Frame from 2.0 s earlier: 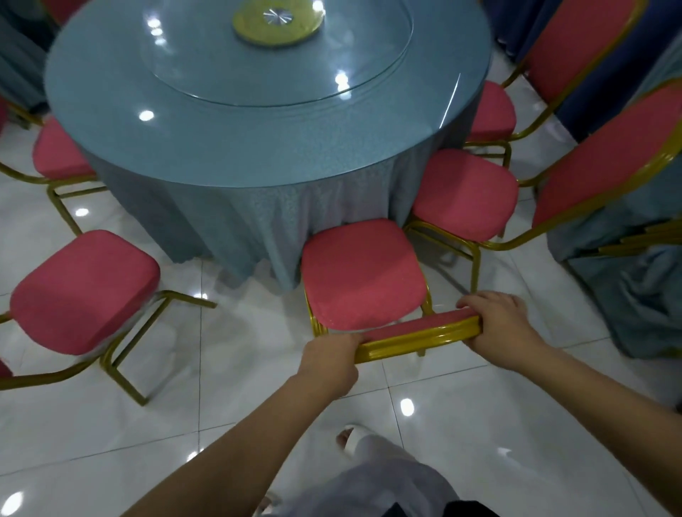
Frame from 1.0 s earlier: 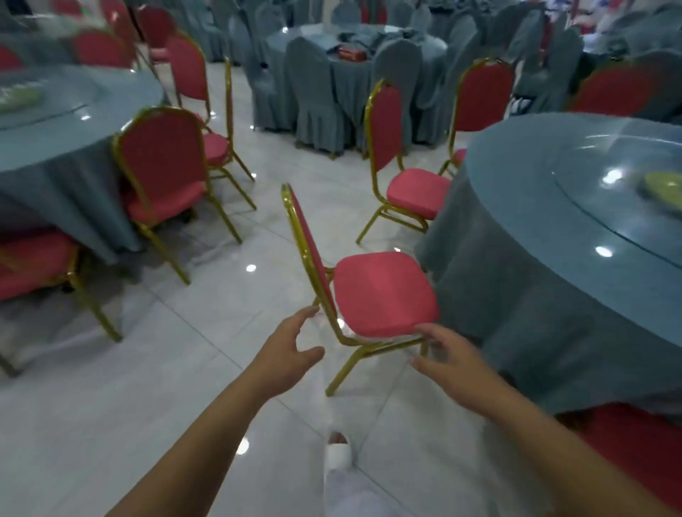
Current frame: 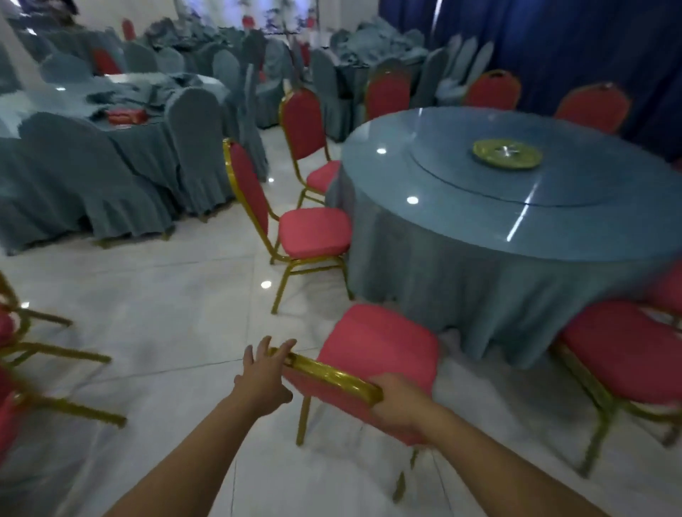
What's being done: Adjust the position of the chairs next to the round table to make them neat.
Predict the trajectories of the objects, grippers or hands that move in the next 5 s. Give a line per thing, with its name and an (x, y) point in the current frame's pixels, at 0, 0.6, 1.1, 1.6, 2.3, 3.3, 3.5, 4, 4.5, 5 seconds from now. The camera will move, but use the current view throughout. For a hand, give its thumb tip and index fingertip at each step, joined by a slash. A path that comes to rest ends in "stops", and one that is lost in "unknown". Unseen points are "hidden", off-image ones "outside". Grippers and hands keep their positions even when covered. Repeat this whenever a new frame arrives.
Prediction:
red chair with gold frame: (368, 373) (425, 409) (462, 375) (478, 353) (468, 343) stops
red chair with gold frame: (298, 227) (298, 227) (298, 227) (298, 227) (298, 227) (298, 227) (298, 227) (297, 224) (284, 259) (303, 276)
left hand: (288, 394)/(292, 338) (359, 420)/(377, 419) (447, 362)/(460, 363) (479, 344)/(489, 341) (347, 266)/(324, 251) (205, 178)/(202, 169) (195, 165)/(196, 155) (215, 158)/(221, 140) (201, 186)/(209, 188) (224, 192)/(231, 195)
right hand: (359, 407)/(357, 410) (484, 502)/(472, 491) (538, 399)/(541, 371) (577, 351)/(575, 330) (390, 263)/(397, 244) (223, 167)/(244, 162) (209, 155)/(231, 152) (227, 175)/(227, 167) (205, 211)/(208, 198) (217, 208)/(242, 210)

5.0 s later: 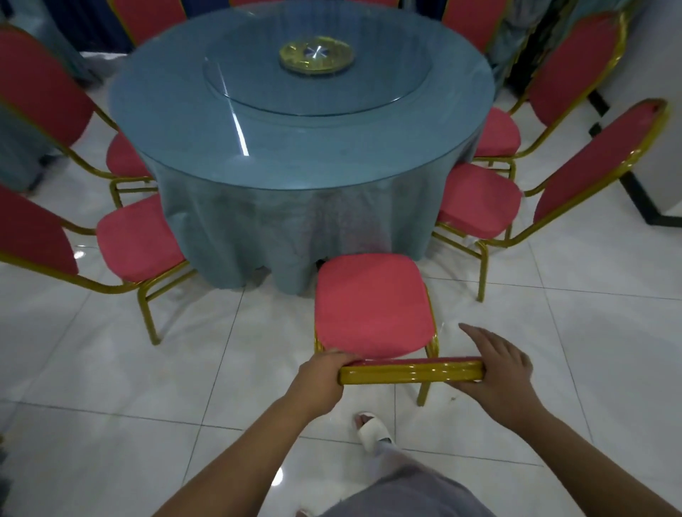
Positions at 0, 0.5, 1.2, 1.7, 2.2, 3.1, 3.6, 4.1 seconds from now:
red chair with gold frame: (375, 323) (381, 274) (361, 275) stops
red chair with gold frame: (119, 240) (119, 240) (119, 240) (119, 240) (119, 240) (72, 255) (60, 331) (108, 314)
left hand: (336, 377)/(370, 357) (375, 296)/(391, 281) (208, 282)/(185, 269) outside outside outside outside outside
right hand: (443, 378)/(460, 328) (459, 273)/(461, 247) (257, 253)/(263, 246) (35, 293)/(55, 277) outside outside outside outside

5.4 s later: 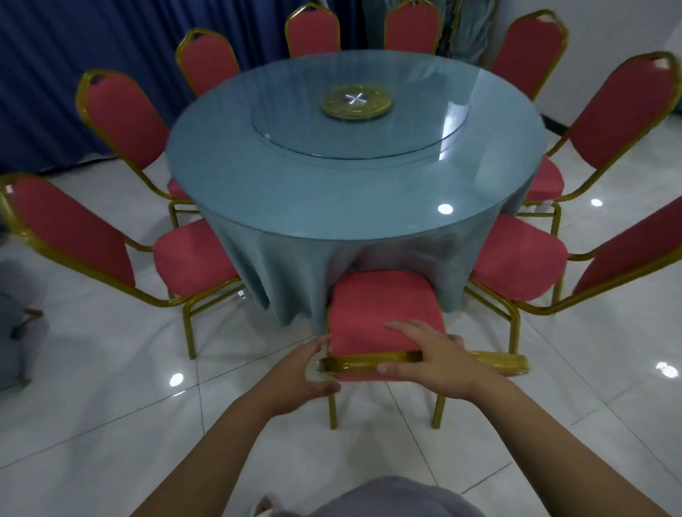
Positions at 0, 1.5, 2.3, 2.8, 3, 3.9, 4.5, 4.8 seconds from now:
red chair with gold frame: (386, 328) (371, 324) (368, 316) (366, 318) (366, 318) hidden hidden hidden
left hand: (341, 386)/(331, 332) (322, 363)/(329, 345) (354, 375)/(361, 312) (465, 505)/(513, 445) outside outside outside outside
right hand: (380, 365)/(385, 322) (395, 354)/(408, 341) (398, 356)/(426, 317) outside outside outside outside outside

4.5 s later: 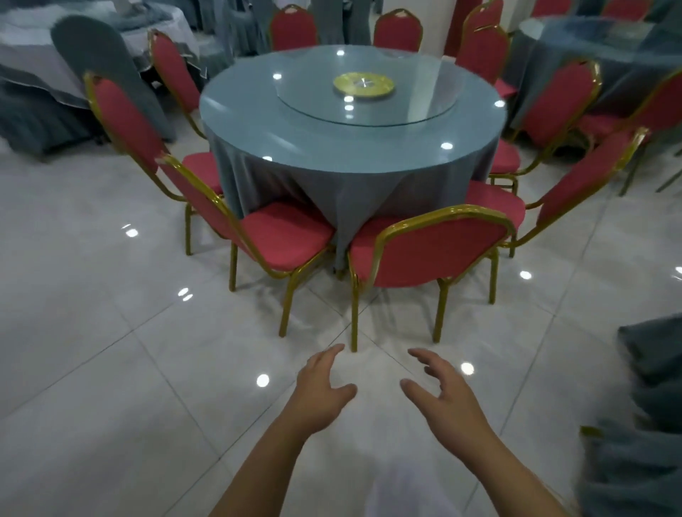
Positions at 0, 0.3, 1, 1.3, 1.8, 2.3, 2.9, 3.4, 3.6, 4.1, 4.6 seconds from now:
red chair with gold frame: (165, 155) (165, 155) (165, 155) (165, 155) (165, 155) (173, 143) (182, 150) (199, 159) (210, 160) stops
red chair with gold frame: (179, 80) (179, 80) (179, 80) (179, 80) (179, 80) (179, 80) (179, 80) (179, 80) (179, 80) (179, 80) (190, 68)
left hand: (355, 383)/(343, 342) (275, 322)/(261, 294) (119, 205)/(100, 190) (73, 148)/(64, 134) (54, 104)/(56, 92) (66, 85)/(73, 73) (98, 88)/(117, 79) (123, 88)/(131, 88) (134, 87)/(140, 88) (132, 53)/(146, 50) (153, 35)/(165, 26)
right hand: (403, 378)/(409, 349) (324, 296)/(327, 276) (133, 144)/(131, 137) (89, 102)/(91, 94) (65, 81)/(80, 79) (91, 93)/(97, 88) (92, 94)/(94, 95) (110, 97)/(113, 98) (122, 97)/(127, 96) (124, 46)/(137, 46) (147, 43)/(164, 43)

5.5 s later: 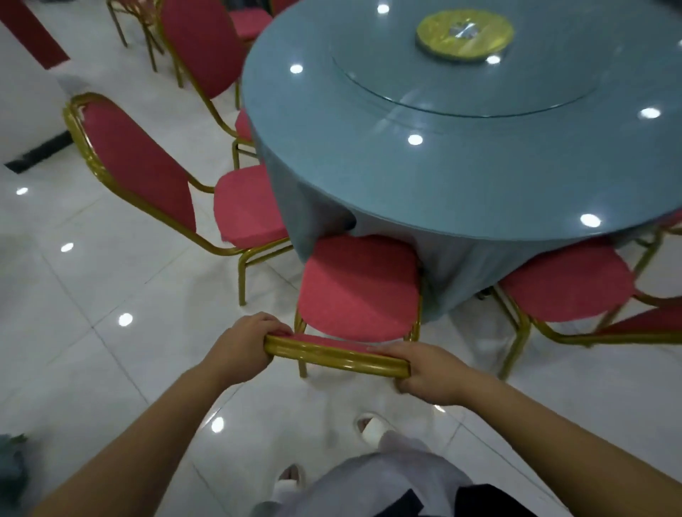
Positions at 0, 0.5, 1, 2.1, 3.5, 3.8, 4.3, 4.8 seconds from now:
red chair with gold frame: (355, 304) (365, 340) (378, 325) (377, 293) stops
red chair with gold frame: (224, 205) (224, 205) (224, 205) (224, 205) (164, 146) (138, 126) (125, 102) (92, 32)
left hand: (280, 347)/(295, 334) (246, 403)/(265, 399) (302, 385)/(308, 355) (145, 240)/(145, 223) (96, 112)/(106, 100) (97, 112)/(100, 108) (113, 97)/(116, 99) (110, 31)/(129, 14)
right hand: (401, 383)/(365, 351) (367, 490)/(352, 446) (347, 422)/(399, 376) (193, 228)/(207, 206) (78, 133)/(94, 115) (76, 124)/(79, 135) (101, 129)/(110, 134) (90, 25)/(118, 21)

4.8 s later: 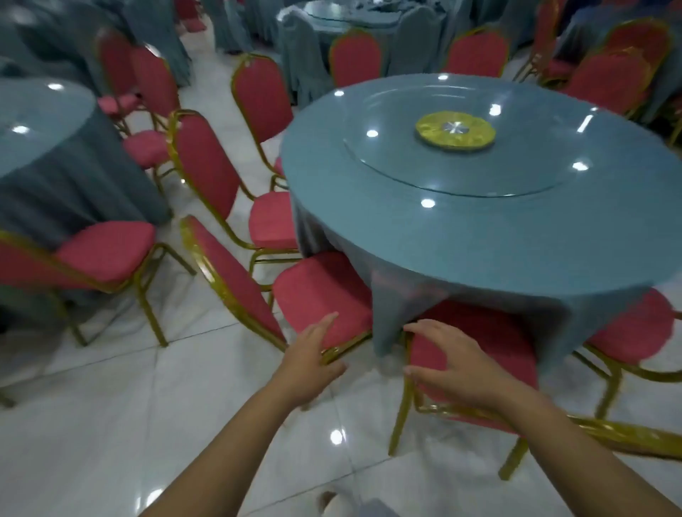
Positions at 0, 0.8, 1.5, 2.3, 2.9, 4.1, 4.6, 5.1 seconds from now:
red chair with gold frame: (91, 256) (91, 256) (85, 252) (108, 269) (125, 280) (110, 233) (112, 241) (112, 241)
left hand: (350, 360)/(337, 311) outside outside outside outside outside outside outside
right hand: (404, 373)/(402, 327) outside outside outside (59, 209)/(53, 208) outside outside outside

